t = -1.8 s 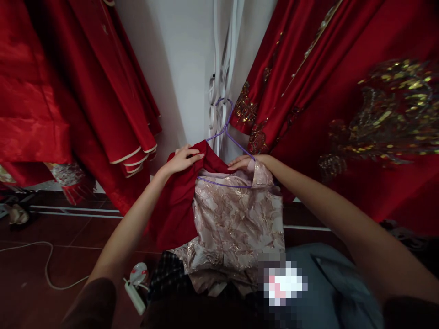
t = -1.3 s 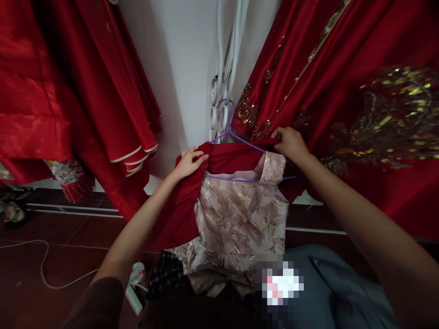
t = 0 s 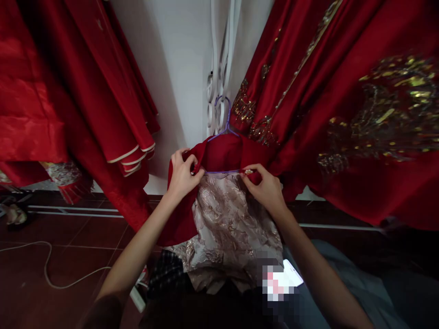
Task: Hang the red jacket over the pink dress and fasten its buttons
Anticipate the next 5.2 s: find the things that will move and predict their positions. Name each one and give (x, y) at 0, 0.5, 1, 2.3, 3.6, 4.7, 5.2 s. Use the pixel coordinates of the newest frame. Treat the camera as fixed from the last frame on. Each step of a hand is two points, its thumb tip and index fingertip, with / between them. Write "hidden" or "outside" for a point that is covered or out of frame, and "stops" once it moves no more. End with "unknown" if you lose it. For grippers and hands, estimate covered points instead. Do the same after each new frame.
red jacket with floral buttons: (219, 166) (220, 181) (220, 182) (220, 185) (221, 185) (221, 187) (220, 191)
left hand: (199, 170)/(197, 168) (217, 178)/(219, 175) (217, 179)/(210, 173) (222, 182)/(220, 181) (219, 184)/(219, 183) (182, 204)/(186, 194) (218, 211)/(220, 207)
right hand: (243, 176)/(246, 172) (223, 178)/(225, 174) (229, 184)/(228, 176) (226, 178)/(221, 168) (223, 181)/(219, 175) (241, 215)/(236, 194) (263, 197)/(260, 205)

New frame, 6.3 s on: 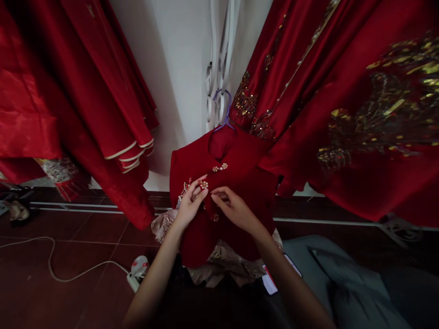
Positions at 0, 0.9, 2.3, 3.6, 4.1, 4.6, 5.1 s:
left hand: (208, 191)/(206, 178) (194, 189)/(190, 184) (198, 204)/(198, 198) (206, 209)/(207, 208) stops
right hand: (214, 197)/(212, 195) (203, 189)/(204, 187) (213, 203)/(211, 200) (214, 207)/(211, 201) (215, 207)/(210, 202) (215, 207)/(209, 203) (212, 209)/(211, 200)

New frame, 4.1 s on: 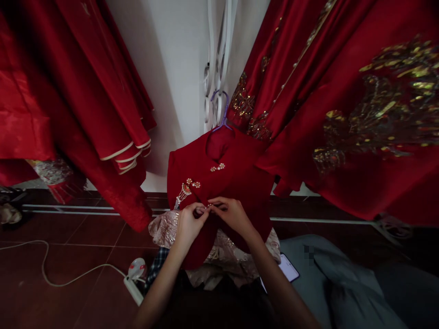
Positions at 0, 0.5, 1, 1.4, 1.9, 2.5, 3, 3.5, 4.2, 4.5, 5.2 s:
red jacket with floral buttons: (219, 194) (219, 194) (219, 193) (219, 195) (218, 194) (219, 194) (219, 195) (221, 196) (221, 195) (220, 196) (220, 184)
left hand: (208, 211)/(208, 209) (203, 213)/(206, 210) (206, 213)/(206, 211) (204, 213)/(204, 206) (205, 214)/(206, 210) (198, 195)/(198, 195) (197, 185)/(198, 186) (209, 179)/(212, 180) (224, 172)/(222, 171) (220, 170)/(222, 172) (178, 158)/(172, 141)
right hand: (213, 207)/(208, 203) (213, 208)/(207, 204) (211, 210)/(209, 201) (227, 194)/(225, 189) (211, 213)/(211, 204) (215, 214)/(212, 208) (216, 220)/(214, 214) (222, 229)/(220, 223) (224, 231)/(221, 223) (220, 190)/(220, 176) (235, 153)/(245, 158)

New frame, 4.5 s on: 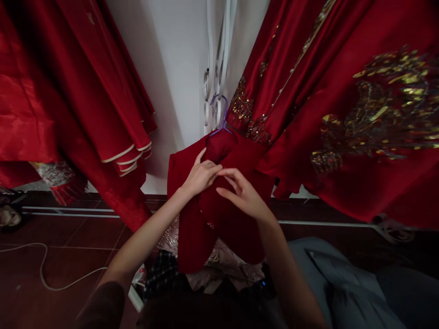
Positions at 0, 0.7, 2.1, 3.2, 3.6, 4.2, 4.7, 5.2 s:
red jacket with floral buttons: (218, 197) (219, 186) (169, 225) stops
pink brocade dress: (222, 261) (222, 261) (231, 224) (234, 228) stops
left hand: (219, 172)/(221, 174) (178, 161)/(172, 144) (175, 155)/(175, 155) (215, 193)/(216, 193) (215, 194)/(216, 194) (178, 164)/(181, 167) (163, 170)/(165, 168) (162, 174)/(162, 170)
right hand: (219, 192)/(219, 178) (234, 156)/(244, 161) (274, 152)/(272, 154) (308, 165)/(304, 165) (300, 157)/(296, 157) (268, 143)/(265, 144) stops

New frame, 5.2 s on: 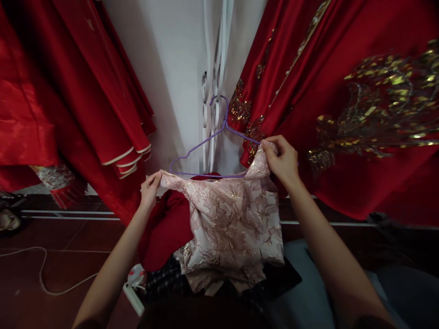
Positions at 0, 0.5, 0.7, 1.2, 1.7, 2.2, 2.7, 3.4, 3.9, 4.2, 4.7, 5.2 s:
red jacket with floral buttons: (168, 226) (168, 226) (168, 226) (166, 218) (185, 200) (187, 199) (185, 196) (190, 187) (211, 185) (207, 186) stops
pink brocade dress: (233, 226) (231, 224) (232, 225) (234, 225) (239, 229) (220, 248) stops
left hand: (161, 175)/(162, 172) (175, 157)/(177, 155) (170, 152)/(177, 152) (164, 169)/(164, 175) (205, 129)/(200, 139) (202, 146)/(194, 152) (197, 150)/(192, 156) (199, 155)/(199, 157) (205, 164)/(200, 156) (206, 172)/(203, 164) (209, 179)/(207, 171) (207, 183)/(210, 178)
right hand: (264, 143)/(263, 145) (260, 148)/(259, 148) (259, 148)/(259, 149) (260, 148)/(259, 149) (255, 154)/(259, 158) (228, 155)/(232, 159) (231, 152)/(235, 146) (268, 152)/(278, 147) (208, 169)/(213, 170) (217, 177)/(220, 170) (215, 180)/(215, 173) (213, 179)/(214, 174)

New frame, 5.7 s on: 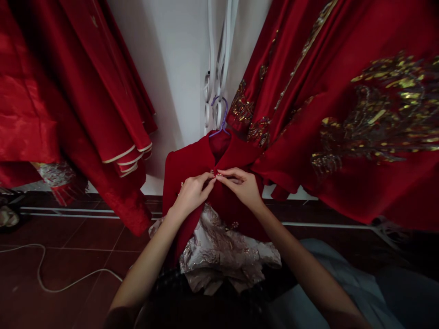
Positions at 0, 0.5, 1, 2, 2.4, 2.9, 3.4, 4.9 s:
left hand: (215, 182)/(218, 180) (218, 182)/(222, 182) (211, 194)/(218, 173) (229, 206)/(229, 198) (221, 205)/(219, 191) (205, 189)/(205, 184) (192, 192)/(188, 188) (197, 205)/(193, 196)
right hand: (221, 180)/(220, 174) (221, 179)/(219, 169) (231, 195)/(223, 172) (232, 189)/(228, 188) (224, 195)/(225, 192) (211, 199)/(212, 192) (201, 198)/(207, 194) (213, 191)/(207, 190)

